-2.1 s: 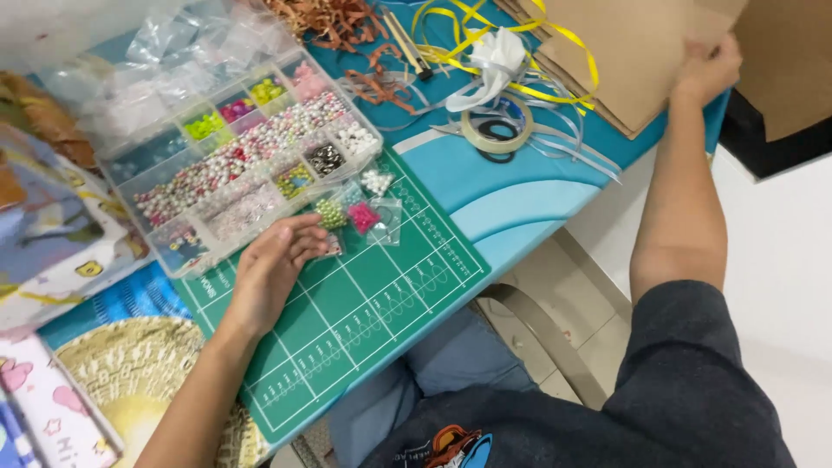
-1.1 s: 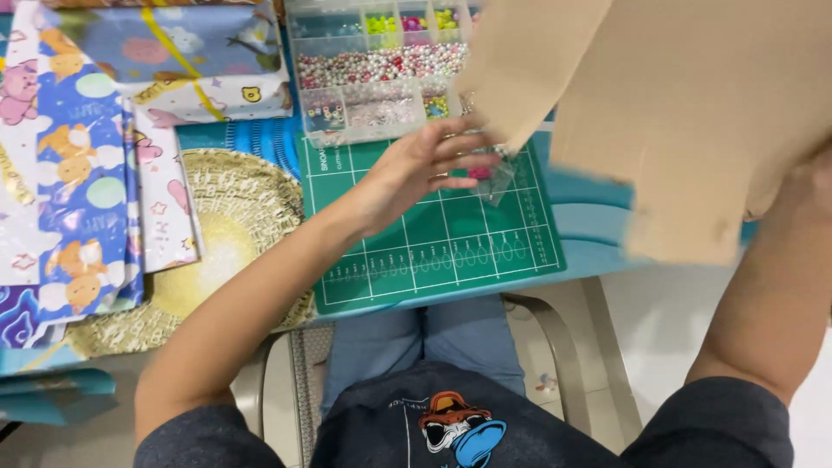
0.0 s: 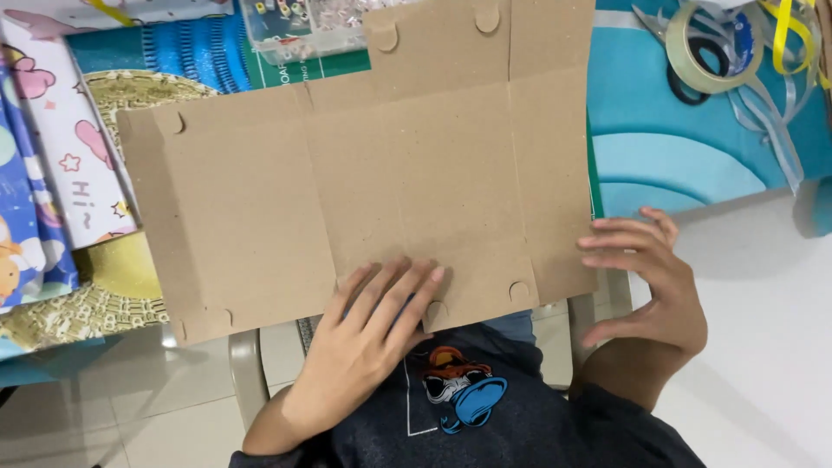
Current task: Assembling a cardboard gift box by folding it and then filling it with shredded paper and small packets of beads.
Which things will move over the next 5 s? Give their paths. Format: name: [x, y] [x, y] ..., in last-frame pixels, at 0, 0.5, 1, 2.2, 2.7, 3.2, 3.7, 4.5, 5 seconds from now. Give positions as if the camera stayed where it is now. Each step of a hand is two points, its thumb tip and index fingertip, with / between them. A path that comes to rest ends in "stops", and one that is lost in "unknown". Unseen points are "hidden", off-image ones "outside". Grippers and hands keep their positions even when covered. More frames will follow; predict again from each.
brown cardboard box blank: [377, 189] [367, 189] [369, 185] [404, 188] [399, 186] [406, 159] stops
left hand: [436, 325]/[438, 277] [428, 238]/[417, 209] [480, 276]/[482, 209] [416, 279]/[402, 259] [421, 276]/[414, 247] [365, 275]/[368, 261] [352, 284]/[362, 259] [234, 324]/[256, 292] [229, 291]/[235, 280]
right hand: [574, 340]/[585, 257] [556, 220]/[604, 183] [543, 198]/[591, 147] [519, 239]/[521, 247] [470, 274]/[455, 237] [430, 277]/[425, 254] [418, 275]/[410, 258] [399, 282]/[389, 257] [388, 282]/[380, 260]

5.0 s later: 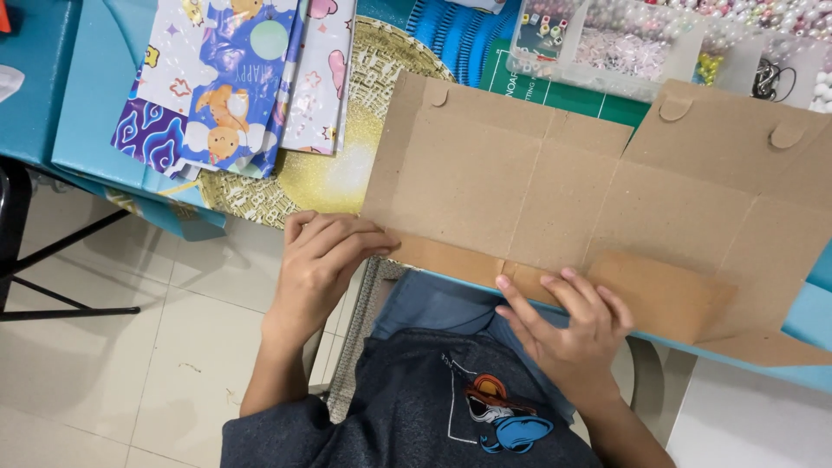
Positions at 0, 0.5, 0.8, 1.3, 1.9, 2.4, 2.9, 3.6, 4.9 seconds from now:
brown cardboard box blank: [585, 208] [594, 212] [592, 214] [597, 213] [599, 226] [603, 218] [574, 227] [569, 241] [559, 224]
left hand: [382, 244]/[391, 238] [383, 240]/[381, 236] [377, 219]/[381, 200] [423, 102]/[446, 77] [471, 259]/[503, 151] [497, 292]/[511, 145] [614, 346]/[671, 289] [644, 361]/[709, 316] [671, 342]/[680, 248]
right hand: [498, 302]/[505, 281] [431, 301]/[423, 257] [392, 305]/[375, 255] [390, 300]/[372, 253] [397, 298]/[382, 262] [646, 307]/[663, 291] [671, 286]/[678, 247] [753, 200]/[776, 177] [608, 167]/[610, 120]

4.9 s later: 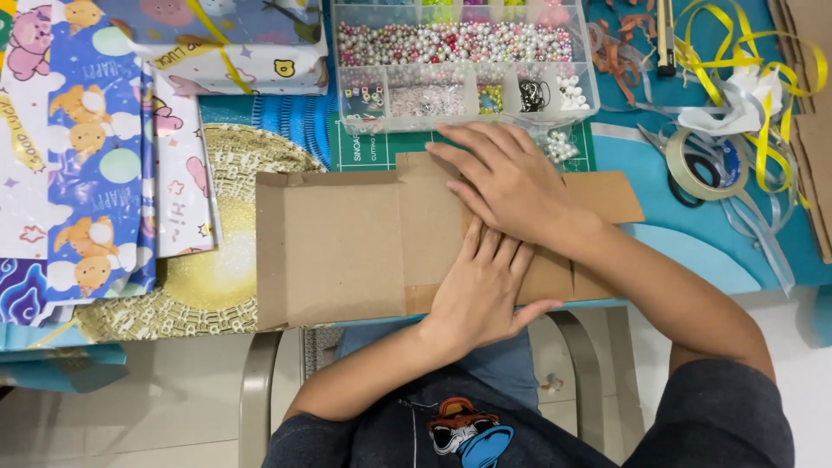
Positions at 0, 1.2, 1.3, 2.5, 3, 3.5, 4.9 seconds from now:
brown cardboard box blank: [435, 241] [431, 246] [431, 247] [402, 255] [406, 260] [402, 260] [400, 264]
left hand: [556, 304]/[535, 227] [536, 276]/[536, 215] [539, 277]/[551, 215] [539, 315]/[547, 313] [441, 350]/[404, 212] [438, 341]/[429, 197] [369, 323]/[336, 225]
right hand: [449, 184]/[436, 150] [594, 211]/[584, 204] [586, 213]/[590, 215] [521, 239]/[508, 185] [460, 297]/[484, 194] [460, 320]/[493, 205] [431, 322]/[425, 226]

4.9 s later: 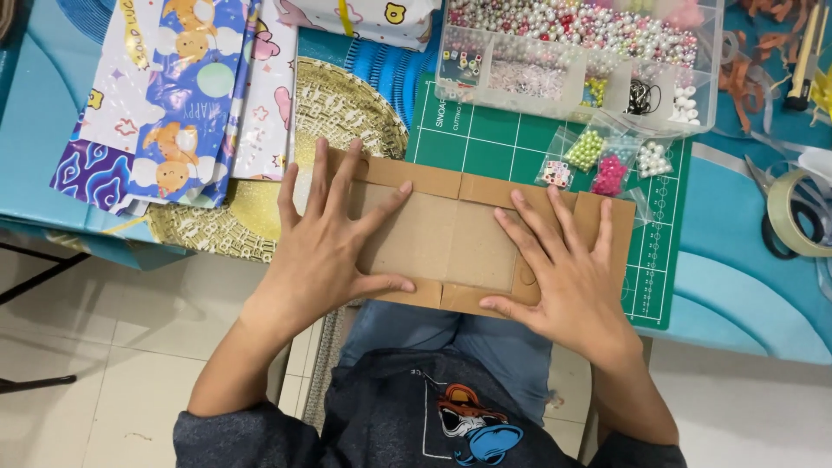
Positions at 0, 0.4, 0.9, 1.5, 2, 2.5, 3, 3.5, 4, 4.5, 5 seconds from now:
brown cardboard box blank: [462, 241] [467, 244] [462, 244] [467, 242] [472, 242] [471, 239] [472, 242] [482, 240] stops
left hand: [416, 290]/[408, 185] [413, 290]/[406, 186] [349, 190]/[329, 152] [319, 309]/[314, 213] [336, 272]/[330, 227] [318, 270]/[353, 236] [348, 253]/[285, 209] [390, 282]/[349, 209] [401, 204]/[358, 138] [375, 200]/[364, 157] [382, 202]/[356, 161]
right hand: [477, 306]/[497, 208] [459, 327]/[436, 230] [448, 318]/[410, 249] stops

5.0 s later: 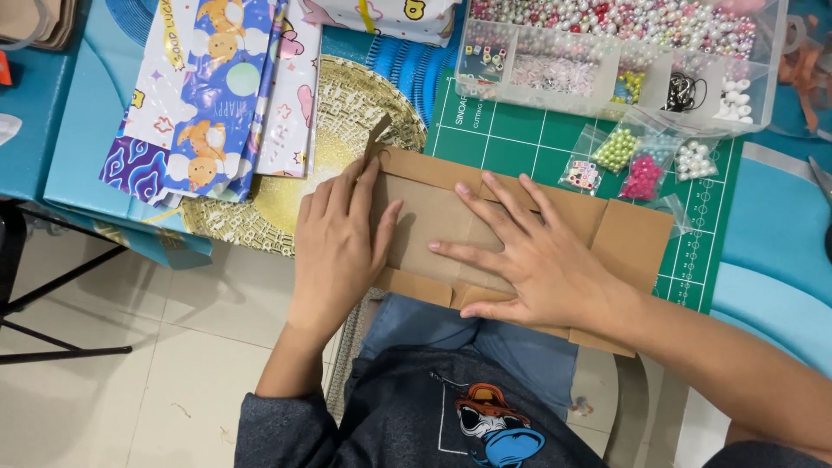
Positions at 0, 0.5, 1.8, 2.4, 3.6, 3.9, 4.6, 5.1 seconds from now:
brown cardboard box blank: [507, 244] [507, 245] [508, 247] [497, 248] [523, 246] [522, 248] [475, 237] [488, 239]
left hand: [399, 200]/[374, 158] [443, 236]/[395, 157] [357, 252]/[328, 272] [378, 282]/[343, 226] [552, 362]/[557, 238] [536, 342]/[555, 239] [463, 385]/[467, 370] [556, 316]/[550, 288]
right hand: [460, 317]/[428, 244] [459, 316]/[430, 241] [465, 284]/[458, 214] [463, 280]/[460, 219] [570, 309]/[589, 251] [581, 304]/[589, 250] [635, 330]/[697, 306] [703, 343]/[722, 326]

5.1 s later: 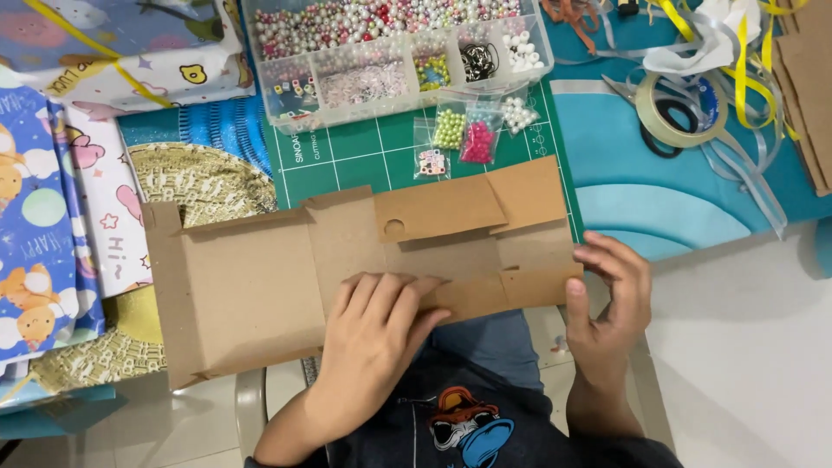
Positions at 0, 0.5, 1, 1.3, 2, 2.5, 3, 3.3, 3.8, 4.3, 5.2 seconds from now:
brown cardboard box blank: [364, 266] [360, 263] [353, 268] [354, 265] [344, 267] [345, 270] [346, 270] [347, 264] [344, 261] [369, 249] [395, 249]
left hand: [450, 311]/[435, 288] [443, 335]/[460, 325] [486, 347]/[491, 298] [478, 363]/[502, 294] [497, 309]/[513, 290] [489, 308]/[510, 294] [483, 314]/[500, 281] [388, 350]/[387, 300] [343, 342]/[321, 339] [375, 331]/[366, 330] [417, 324]/[434, 304]
right hand: [577, 276]/[587, 254] [577, 304]/[561, 283] [512, 325]/[516, 315] [517, 313]/[518, 321] [511, 305]/[509, 320] [512, 309]/[511, 317] [530, 317]/[534, 297] [512, 311]/[511, 286] [517, 300]/[519, 295] [441, 330]/[443, 337] [450, 334]/[449, 342]

